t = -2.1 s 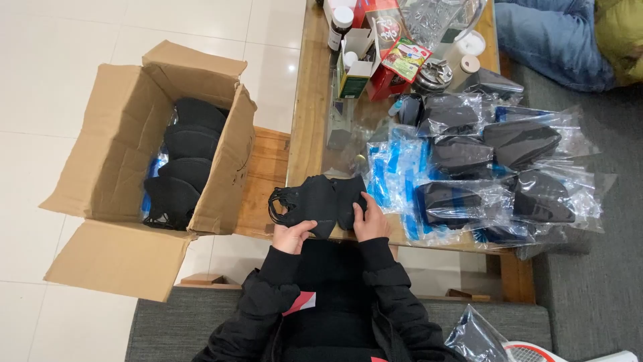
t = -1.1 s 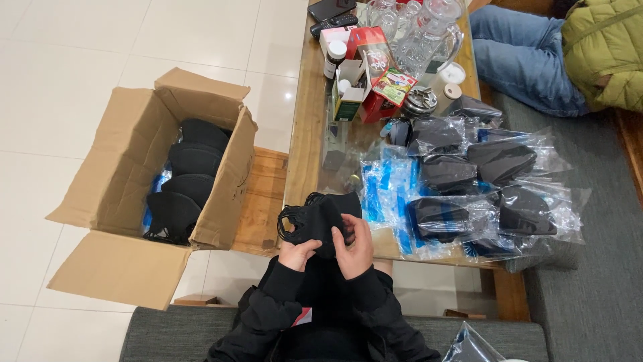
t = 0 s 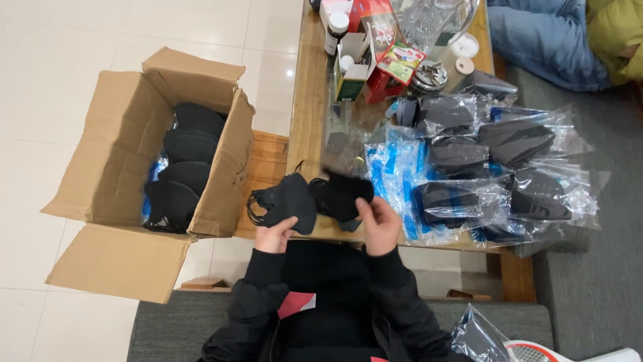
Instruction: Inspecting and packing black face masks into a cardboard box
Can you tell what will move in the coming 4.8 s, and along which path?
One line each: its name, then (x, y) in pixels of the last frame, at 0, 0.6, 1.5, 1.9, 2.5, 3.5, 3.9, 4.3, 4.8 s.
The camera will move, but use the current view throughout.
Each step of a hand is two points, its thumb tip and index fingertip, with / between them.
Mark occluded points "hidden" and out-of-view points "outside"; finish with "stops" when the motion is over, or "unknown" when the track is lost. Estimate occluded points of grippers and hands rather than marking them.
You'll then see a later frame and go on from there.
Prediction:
stack of black face masks: (289, 202) (300, 207) (316, 211) (316, 212) (310, 213) (287, 203) (288, 203) (298, 207) (307, 210)
black face mask: hidden hidden hidden hidden (321, 211) (335, 202) (341, 201) (342, 200) (349, 195)
left hand: (302, 217)/(287, 205) (310, 224)/(296, 210) (323, 229)/(300, 208) (328, 229)/(306, 208) (327, 231)/(315, 215) (298, 219)/(285, 207) (297, 222)/(282, 209) (306, 224)/(291, 210) (314, 226)/(296, 209)
right hand: (361, 201)/(362, 201) (356, 207)/(367, 195) (357, 206)/(364, 192) (337, 219)/(342, 202) (339, 221)/(339, 220) (360, 206)/(362, 202) (360, 203)/(366, 198) (355, 206)/(363, 193) (354, 205)/(359, 194)

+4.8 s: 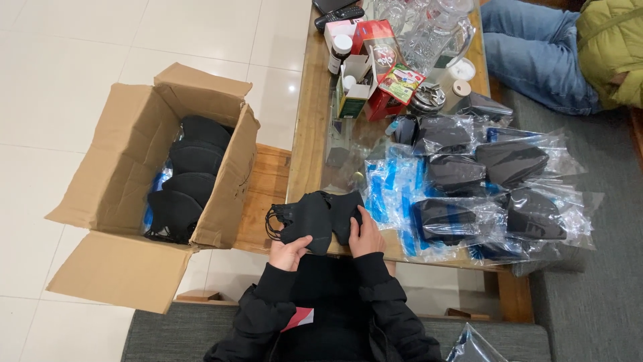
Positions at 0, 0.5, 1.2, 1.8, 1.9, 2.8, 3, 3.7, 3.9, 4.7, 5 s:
stack of black face masks: (307, 221) (316, 222) (313, 222) (310, 223) (310, 224) (289, 214) (281, 211) (301, 218) (306, 219) (313, 223) (312, 223)
black face mask: hidden hidden (322, 218) (324, 217) (324, 217) (340, 209) (340, 208) (345, 211) stops
left hand: (314, 238)/(297, 220) (322, 241)/(304, 220) (326, 240)/(300, 219) (325, 238)/(296, 221) (326, 238)/(295, 222) (300, 231)/(287, 218) (291, 229)/(279, 216) (310, 233)/(299, 220) (314, 235)/(302, 220) (321, 240)/(306, 222) (321, 242)/(306, 222)
right hand: (354, 218)/(359, 206) (340, 226)/(339, 213) (333, 232)/(341, 215) (333, 229)/(342, 213) (334, 229)/(343, 221) (340, 228)/(340, 227) (352, 212)/(359, 211) (351, 217)/(365, 205) (351, 218)/(357, 211) (337, 226)/(340, 215) (332, 233)/(339, 217)

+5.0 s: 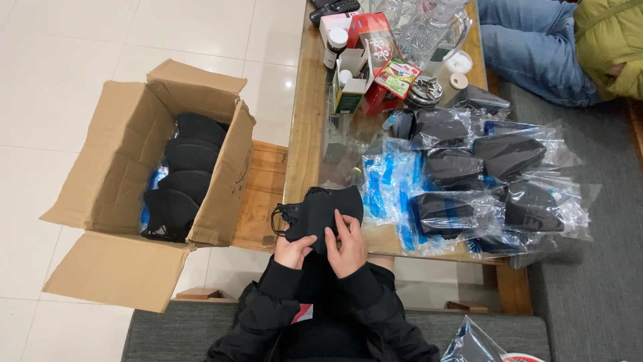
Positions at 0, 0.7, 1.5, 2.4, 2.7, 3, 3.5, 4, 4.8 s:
stack of black face masks: (310, 219) (303, 223) (295, 222) (295, 219) (298, 215) (300, 212) (301, 218) (294, 219) (296, 220)
black face mask: (320, 216) (316, 220) (321, 217) (339, 211) (337, 211) (340, 210) (340, 210) (340, 210) hidden
black face mask: hidden hidden hidden hidden hidden hidden (307, 217) (307, 217) (324, 212)
left hand: (320, 238)/(304, 219) (320, 241)/(306, 220) (307, 235)/(293, 219) (302, 233)/(286, 216) (304, 229)/(294, 214) (306, 224)/(292, 208) (307, 229)/(293, 212) stops
right hand: (330, 229)/(337, 213) (328, 233)/(330, 227) (339, 221)/(343, 216) (352, 213)/(362, 201) (349, 214)/(356, 199) (350, 213)/(352, 201) (318, 224)/(323, 211) (308, 233)/(310, 229) (337, 218)/(343, 212)

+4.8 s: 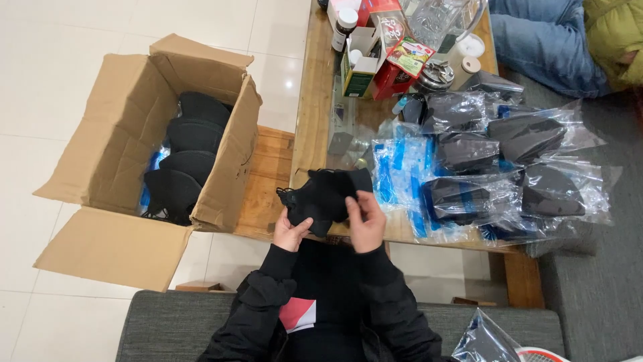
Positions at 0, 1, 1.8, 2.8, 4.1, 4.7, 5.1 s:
black face mask: (336, 193) (349, 191) (351, 191) (351, 191) hidden hidden hidden
black face mask: hidden hidden hidden (315, 201) (350, 181) (350, 191) (351, 191)
right hand: (349, 201)/(355, 194) (362, 196)/(361, 187) (355, 200)/(354, 187) (319, 215)/(325, 209) (361, 192)/(370, 188) (356, 201)/(371, 185) (354, 201)/(364, 188)

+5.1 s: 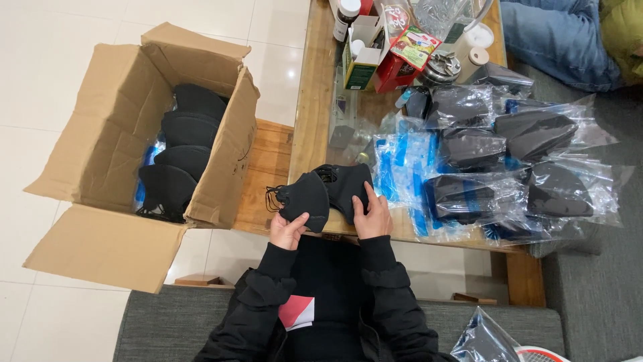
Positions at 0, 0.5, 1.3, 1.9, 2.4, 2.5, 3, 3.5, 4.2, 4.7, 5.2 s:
black face mask: hidden hidden hidden (313, 197) (311, 201) (311, 203) (342, 184) (350, 189) stops
right hand: (355, 197)/(365, 184) (354, 198)/(366, 185) (325, 214)/(334, 196) (316, 216)/(322, 211) (327, 213)/(328, 209) (330, 211)/(330, 208) (356, 196)/(364, 191) (364, 197)/(374, 186) (362, 197)/(365, 185) (348, 204)/(349, 191) (328, 212)/(333, 195)

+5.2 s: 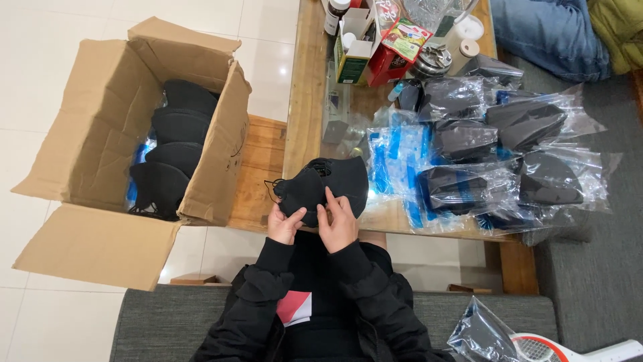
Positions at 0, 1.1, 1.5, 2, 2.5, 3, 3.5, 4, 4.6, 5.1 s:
black face mask: hidden (304, 199) (341, 175) (345, 182) stops
right hand: (323, 205)/(328, 188) (328, 203)/(325, 198) (355, 186)/(361, 182) (358, 189)/(367, 180) (356, 192)/(350, 177) (356, 194)/(346, 180) (358, 193)/(349, 179) (331, 200)/(330, 188) (315, 209)/(320, 195) (311, 212)/(314, 208)

